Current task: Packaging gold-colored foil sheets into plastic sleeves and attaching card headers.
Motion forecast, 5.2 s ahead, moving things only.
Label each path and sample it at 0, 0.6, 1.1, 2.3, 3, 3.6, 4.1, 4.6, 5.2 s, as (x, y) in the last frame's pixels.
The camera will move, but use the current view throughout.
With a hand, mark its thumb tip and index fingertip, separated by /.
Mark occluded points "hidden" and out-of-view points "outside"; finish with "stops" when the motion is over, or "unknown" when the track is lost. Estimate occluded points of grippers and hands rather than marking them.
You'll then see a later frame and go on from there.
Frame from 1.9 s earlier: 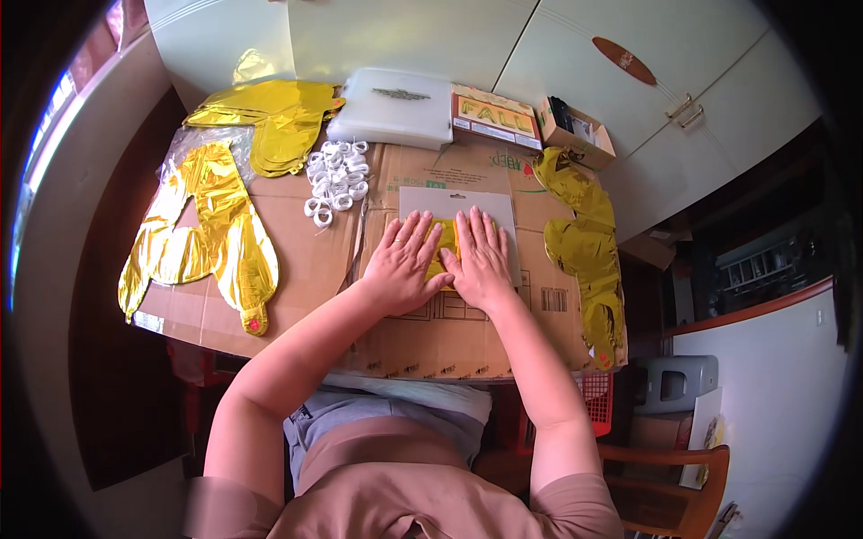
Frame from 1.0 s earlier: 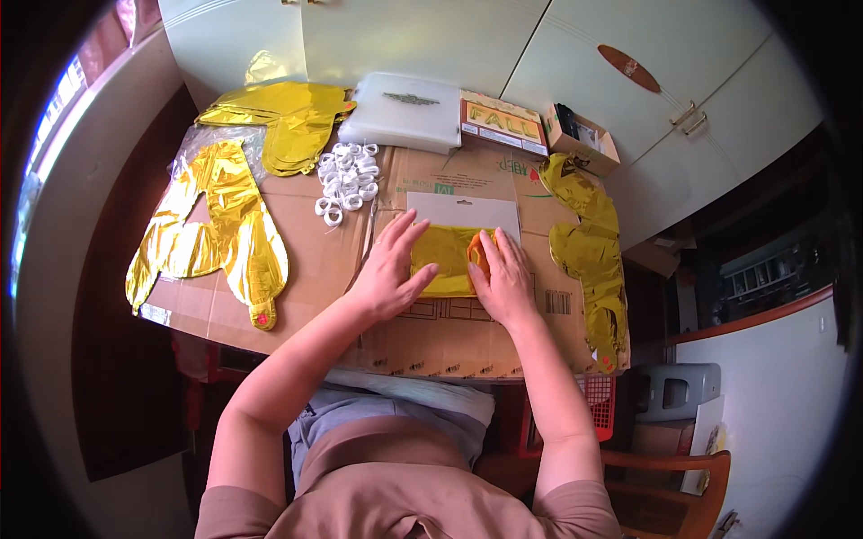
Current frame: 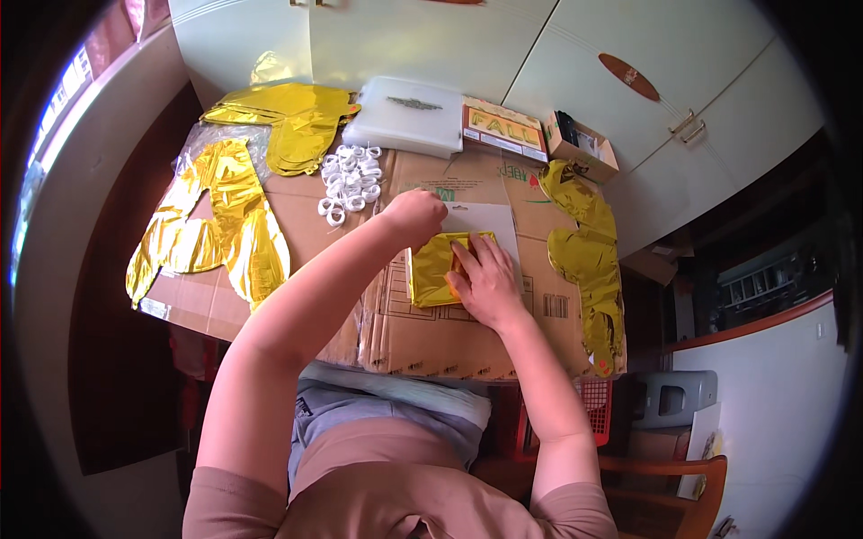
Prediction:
folded gold foil balloon: (452, 268) (457, 265) (458, 257) (459, 250) (456, 250) (455, 248) (454, 243) (455, 224) (454, 221)
white backing card with hang hole: (460, 252) (462, 250) (462, 246) (459, 243) (455, 243) (454, 241) (453, 236) (455, 223) (453, 221)
left hand: (432, 228)/(431, 222) (426, 254)/(430, 234) (429, 233)/(435, 219) (422, 232)/(423, 224) (413, 218)/(423, 202) (397, 227)/(406, 213) (420, 283)/(420, 273) (414, 257)/(425, 243) (408, 256)/(411, 221)
right hand: (453, 273)/(459, 241) (459, 293)/(472, 243) (462, 290)/(462, 251) (448, 275)/(451, 235) (424, 264)/(427, 229) (431, 265)/(438, 231) (481, 278)/(474, 255) (484, 262)/(479, 241) (508, 197)/(512, 204)

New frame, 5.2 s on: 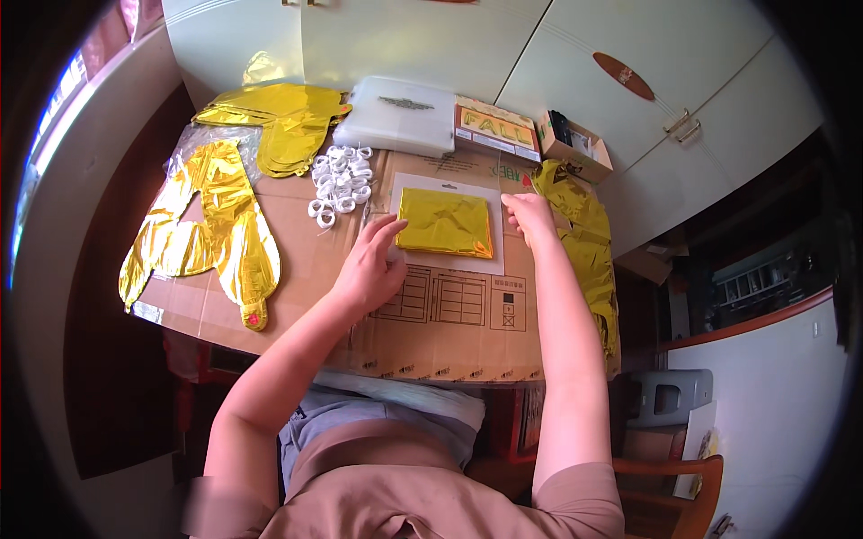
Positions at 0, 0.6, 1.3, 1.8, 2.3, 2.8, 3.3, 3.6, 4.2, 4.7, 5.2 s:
folded gold foil balloon: (445, 222) (436, 253) (434, 375) (431, 380) (426, 398) (407, 384) (410, 381) (413, 379) (418, 356) (419, 340) (420, 324)
white backing card with hang hole: (445, 222) (438, 253) (436, 374) (432, 378) (427, 395) (408, 381) (413, 379) (415, 375) (420, 354) (421, 336) (422, 320)
clear plastic sleeve with warning text: hidden hidden hidden hidden hidden (403, 413) (409, 410) (413, 402) (419, 342) (421, 331) (422, 321)
left hand: (399, 259)/(401, 223) (366, 310)/(366, 282) (416, 400)/(426, 382) (414, 394)/(423, 369) (403, 387)/(427, 379) (410, 392)/(421, 373) (417, 397)/(425, 378) (422, 399)/(426, 381) (418, 395)/(420, 380) (419, 386)/(432, 379) (421, 385)/(434, 383)
right hand: (501, 197)/(505, 205) (487, 222)/(500, 227) (496, 336)/(501, 339) (500, 341)/(527, 322) (475, 348)/(483, 319) (439, 414)/(452, 357) (422, 426)/(410, 399) (419, 422)/(411, 396) (429, 403)/(421, 378) (436, 397)/(432, 378) (435, 383)/(433, 360)

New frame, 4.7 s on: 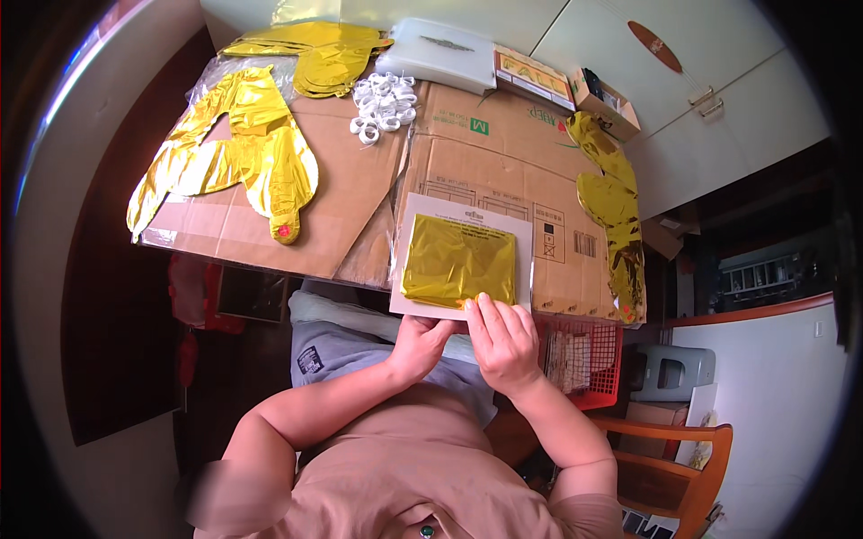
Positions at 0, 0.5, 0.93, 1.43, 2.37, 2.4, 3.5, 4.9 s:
folded gold foil balloon: (460, 263) (461, 246) stops
white backing card with hang hole: (462, 259) (464, 242) (465, 240) stops
clear plastic sleeve with warning text: (462, 253) (464, 244) stops
left hand: (457, 314)/(470, 308) (458, 313)/(471, 313) (460, 315)/(471, 314) (456, 314)/(468, 310) (456, 309)/(464, 324) (455, 310)/(463, 324) (462, 274)/(466, 215) (466, 281)/(472, 223)
right hand: (477, 324)/(475, 301) (477, 307)/(478, 282) (473, 305)/(478, 298) (475, 294)/(486, 265) (434, 281)/(442, 263) (434, 283)/(442, 262) (516, 282)/(528, 245) (507, 298)/(520, 276)

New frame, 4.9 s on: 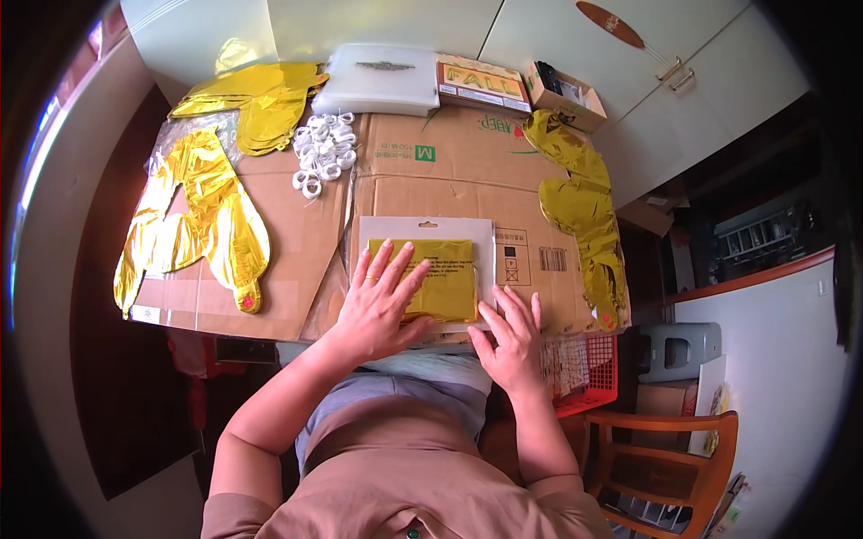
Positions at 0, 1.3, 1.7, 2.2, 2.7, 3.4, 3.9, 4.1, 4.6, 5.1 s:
folded gold foil balloon: (421, 280) (417, 272) (417, 272) (417, 272) (417, 272) (417, 272) (416, 254) stops
white backing card with hang hole: (426, 272) (422, 266) (422, 266) (422, 266) (422, 266) (422, 266) (422, 249) stops
clear plastic sleeve with warning text: (426, 275) (422, 269) (422, 269) (422, 269) (422, 269) (422, 269) (422, 251) stops
thin white plastic straw: hidden hidden hidden hidden hidden (556, 193) (482, 326) (474, 325) (491, 298) (476, 268)
left hand: (427, 320)/(425, 263) (443, 315)/(446, 255) (437, 311)/(431, 256) (440, 314)/(436, 260) unknown
right hand: (473, 329)/(484, 305) (573, 180)/(572, 180) (572, 99)/(576, 99) (582, 99)/(582, 95) (575, 102)/(578, 100) (565, 209)/(559, 200) (498, 349)/(498, 337) (493, 348)/(493, 335) (490, 321)/(494, 312) (487, 298)/(493, 286)

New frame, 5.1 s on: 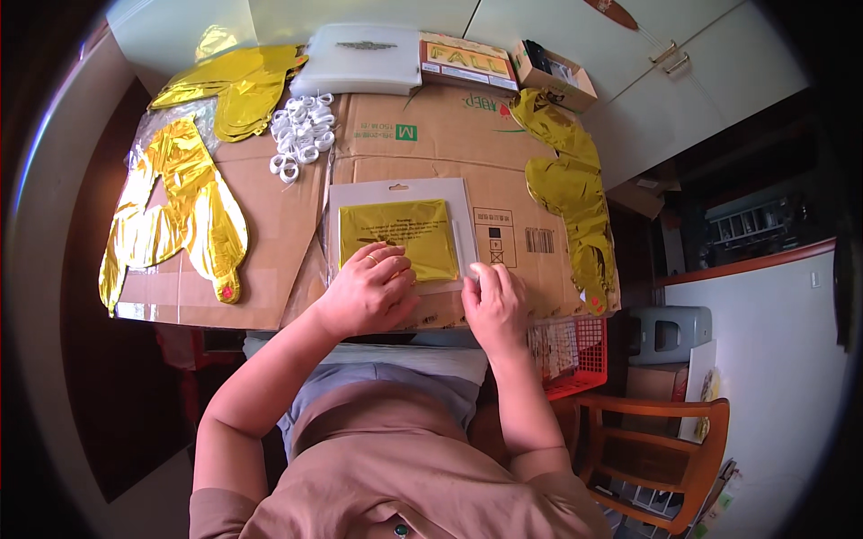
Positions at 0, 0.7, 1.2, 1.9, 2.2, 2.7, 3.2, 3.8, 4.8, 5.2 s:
folded gold foil balloon: (396, 241) (393, 260) (393, 260) (393, 260) (393, 260) (393, 260) (394, 269) (392, 273) (398, 268) (401, 295)
white backing card with hang hole: (402, 236) (399, 255) (399, 255) (399, 255) (399, 255) (399, 255) (398, 262) (398, 265) (406, 260) (406, 286)
clear plastic sleeve with warning text: (402, 239) (399, 258) (399, 258) (399, 258) (399, 258) (399, 258) (399, 265) (398, 266) (406, 261) (407, 287)
thin white plastic straw: (460, 249) (456, 272) (456, 272) (456, 272) (456, 272) (456, 272) (456, 272) (453, 282) (460, 285) (460, 314)
left hand: (411, 294)/(412, 277) (423, 325)/(454, 298) (422, 327)/(453, 301) (424, 322)/(450, 300) (423, 321)/(448, 300) (402, 319)/(437, 302) (358, 344)/(371, 316) (349, 333)/(352, 321) (400, 345)/(416, 291) (392, 366)/(415, 324)
right hand: (472, 281)/(477, 268) (482, 327)/(486, 315) (480, 329)/(483, 321) (478, 331)/(483, 326) (464, 378)/(464, 376) (482, 334)/(482, 326) (508, 354)/(508, 337) (459, 326)/(466, 319) (478, 325)/(496, 321) (445, 350)/(462, 353)

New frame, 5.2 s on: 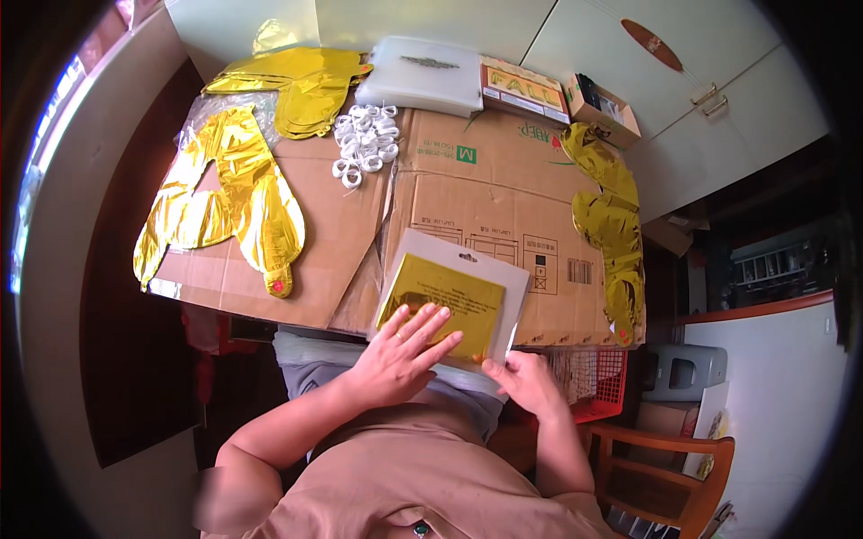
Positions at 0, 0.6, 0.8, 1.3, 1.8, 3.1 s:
folded gold foil balloon: (442, 309) (429, 326) (438, 310) (470, 165) (489, 165) (522, 352)
white backing card with hang hole: (449, 300) (438, 315) (449, 294) (485, 153) (503, 155) (532, 350)
clear plastic sleeve with warning text: (449, 302) (438, 316) (450, 297) (485, 155) (503, 157) (532, 350)
thin white plastic straw: (500, 333) (488, 342) (501, 334) (553, 204) (561, 210) hidden
left hand: (430, 376)/(459, 338) (388, 353)/(392, 349) (381, 347)/(389, 335) (398, 229)/(419, 170) (405, 222)/(426, 172) (433, 348)/(454, 300)
right hand: (482, 366)/(496, 370) (483, 370)/(479, 368) (493, 359)/(485, 361) (565, 229)/(542, 230) (566, 239)/(552, 235) (585, 356)/(606, 356)

